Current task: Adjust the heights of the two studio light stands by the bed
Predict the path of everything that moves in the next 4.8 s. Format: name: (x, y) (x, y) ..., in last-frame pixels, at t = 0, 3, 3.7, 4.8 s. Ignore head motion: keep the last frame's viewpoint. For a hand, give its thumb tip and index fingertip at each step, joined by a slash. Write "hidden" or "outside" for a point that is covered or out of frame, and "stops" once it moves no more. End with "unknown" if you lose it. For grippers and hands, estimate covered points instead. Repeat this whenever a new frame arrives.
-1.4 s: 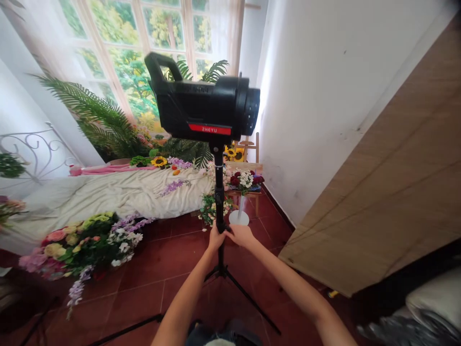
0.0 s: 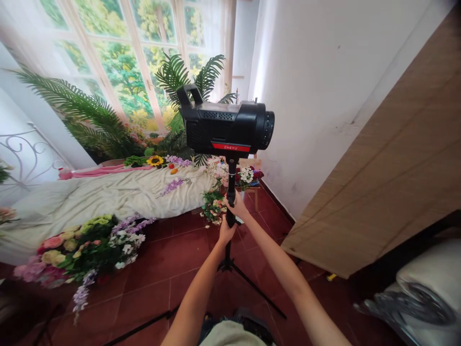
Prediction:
black ZHEYU studio light on tripod stand: (232, 185) (233, 194) (234, 193) (224, 211)
right hand: (225, 200)/(228, 195) (241, 217)/(240, 230) (240, 221)/(243, 224) outside

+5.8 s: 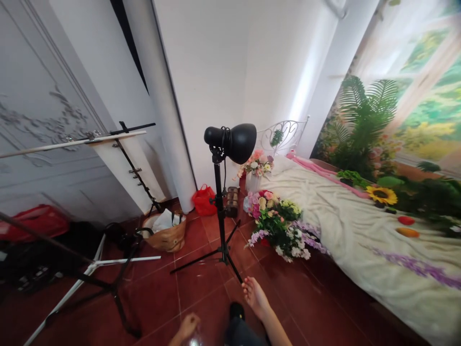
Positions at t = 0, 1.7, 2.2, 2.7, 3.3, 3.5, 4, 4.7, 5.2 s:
black dome reflector lamp on tripod stand: (218, 190) (220, 187) (221, 188) (221, 188) (221, 186) (222, 186) (220, 184) (221, 172) (221, 149)
right hand: (247, 278)/(246, 282) (226, 208)/(225, 206) (225, 210)/(224, 209) (226, 207)/(223, 199) (224, 210)/(224, 206) (226, 209)/(224, 204) (228, 225)/(229, 208) (212, 190)/(212, 189) (209, 167)/(210, 165)

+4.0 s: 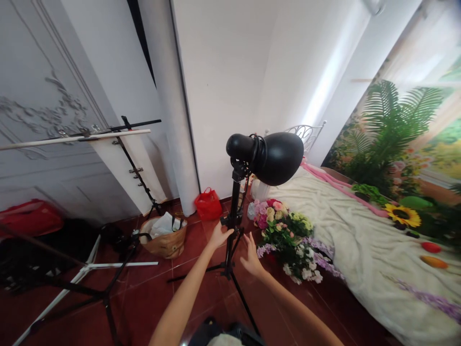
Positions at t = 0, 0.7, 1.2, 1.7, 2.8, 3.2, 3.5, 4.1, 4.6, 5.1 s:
black dome reflector lamp on tripod stand: (235, 200) (237, 185) (240, 158) (239, 160) stops
left hand: (234, 229)/(231, 221) (239, 224)/(238, 224) stops
right hand: (243, 255)/(246, 233) (228, 212)/(229, 211) (230, 188)/(231, 185) (241, 206)/(241, 201) (245, 229)/(243, 224) (242, 223)/(242, 223) (243, 225)/(243, 232) (240, 223)/(242, 229) (243, 231)/(241, 224) (241, 223)/(243, 231)

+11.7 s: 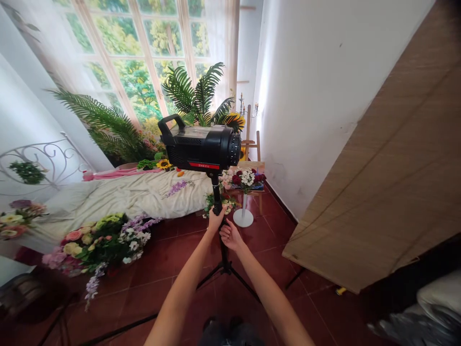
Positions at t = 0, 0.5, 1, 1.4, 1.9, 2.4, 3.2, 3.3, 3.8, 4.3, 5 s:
black ZHEYU studio light on tripod stand: (217, 195) (218, 196) (219, 195) (220, 195) (219, 196) (221, 196) (224, 159) stops
right hand: (228, 220)/(230, 231) (224, 227)/(230, 230) (224, 225)/(228, 224) (229, 239)/(224, 234) (209, 219)/(220, 199) (207, 205)/(210, 204) (195, 173)/(203, 175) (195, 174)/(204, 175) (214, 191)/(216, 184) (222, 224)/(222, 225) (228, 222)/(225, 231)

